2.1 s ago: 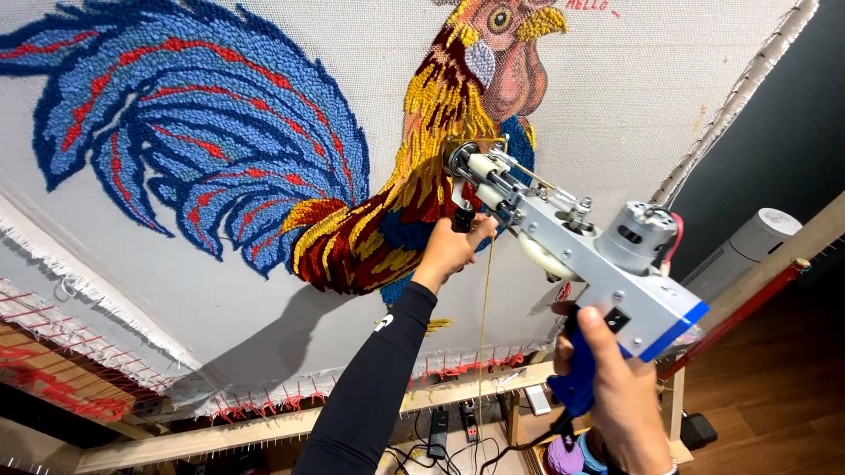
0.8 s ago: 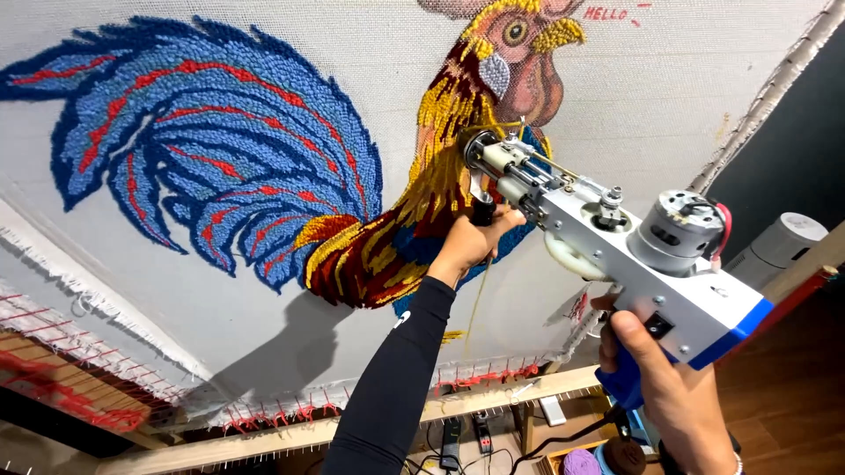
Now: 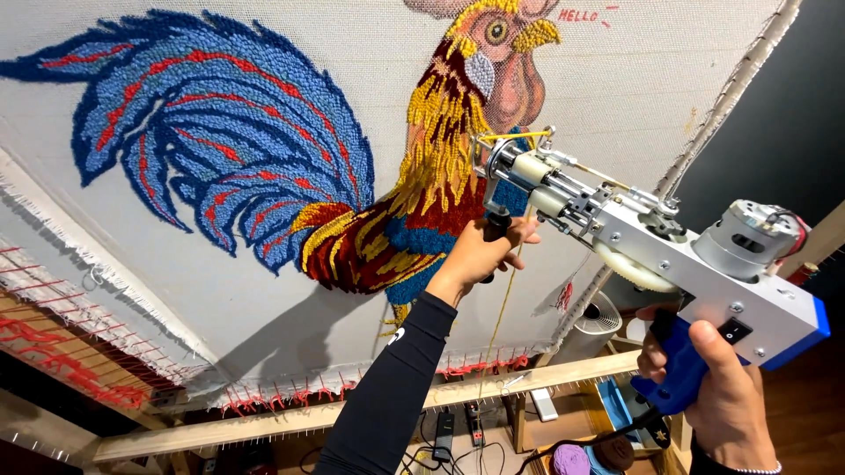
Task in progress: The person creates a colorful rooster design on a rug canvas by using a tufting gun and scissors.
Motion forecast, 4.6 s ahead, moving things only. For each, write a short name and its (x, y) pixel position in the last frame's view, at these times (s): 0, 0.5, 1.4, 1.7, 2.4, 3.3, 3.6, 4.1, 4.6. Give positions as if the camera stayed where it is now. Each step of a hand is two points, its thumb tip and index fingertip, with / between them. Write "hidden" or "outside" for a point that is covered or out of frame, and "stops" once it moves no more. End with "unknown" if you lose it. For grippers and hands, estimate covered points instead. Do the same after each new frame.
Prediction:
white and blue tufting gun: (660, 257) (642, 268) (610, 285) (610, 287) (552, 267) (555, 266) (559, 266) (562, 264) (567, 261)
yellow yarn strand: (504, 306) (492, 320) (483, 334) (483, 335) (468, 322) (470, 311) (493, 307) (493, 298) (498, 304)
left hand: (528, 229)/(535, 226) (524, 251)/(523, 257) (508, 262)/(509, 270) (508, 264)/(509, 270) (487, 240)/(488, 243) (473, 239)/(476, 237) (479, 228)/(483, 233) (481, 224)/(480, 231) (483, 219)/(480, 226)
right hand: (703, 326)/(670, 294) (679, 330)/(660, 311) (642, 343)/(617, 340) (641, 344)/(624, 335) (551, 321)/(556, 324) (554, 311)/(540, 318) (561, 311)/(552, 314) (563, 308)/(545, 319) (572, 308)/(543, 322)

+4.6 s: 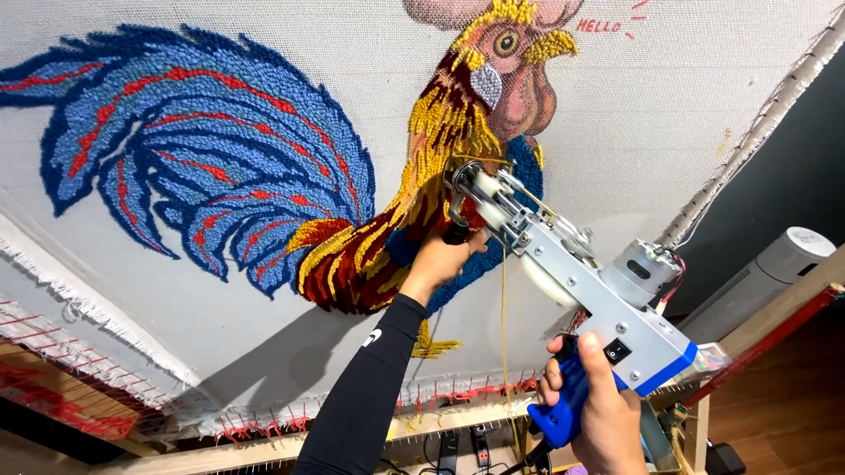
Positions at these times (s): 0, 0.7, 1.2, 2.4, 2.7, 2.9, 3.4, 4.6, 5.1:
white and blue tufting gun: (578, 281) (596, 270) (666, 290) (682, 293) (689, 297) (687, 299) (696, 305) (598, 359) (609, 446)
yellow yarn strand: (503, 323) (462, 325) (506, 341) (543, 316) (546, 320) (538, 323) (555, 324) (491, 397) outside
left hand: (487, 233)/(484, 240) (496, 233)/(500, 233) (518, 261)/(531, 263) (451, 222)/(439, 229) (435, 188)/(417, 204) (430, 153)/(405, 176) (436, 166)/(416, 110) (491, 327)/(488, 316) (480, 416)/(461, 368)
right hand: (587, 335)/(554, 348) (606, 332)/(594, 342) (719, 369)/(656, 345) (742, 373)/(666, 354) (744, 377)/(670, 358) (744, 379)/(669, 359) (750, 381)/(681, 362) (640, 431)/(604, 409) outside

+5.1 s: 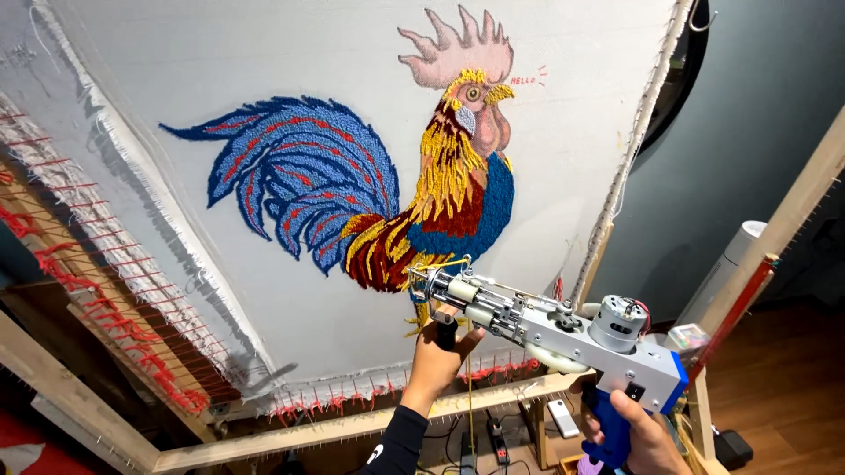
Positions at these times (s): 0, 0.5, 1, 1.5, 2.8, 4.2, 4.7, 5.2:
white and blue tufting gun: (568, 346) (565, 354) (512, 331) (211, 336) (469, 291) (580, 316) stops
yellow yarn strand: (470, 402) (475, 434) (487, 402) (432, 433) (408, 369) (485, 349) stops
left hand: (479, 329)/(465, 304) (463, 340)/(467, 355) (423, 340)/(425, 346) (147, 392)/(156, 387) (397, 301)/(402, 305) (503, 293)/(508, 298) (506, 293)/(512, 296) (508, 293)/(508, 302)
right hand: (618, 394)/(595, 384) (681, 418)/(598, 402) outside (799, 462)/(792, 438) (529, 352)/(514, 323) (593, 358)/(586, 348) (588, 357)/(577, 359) (586, 348)/(572, 353)

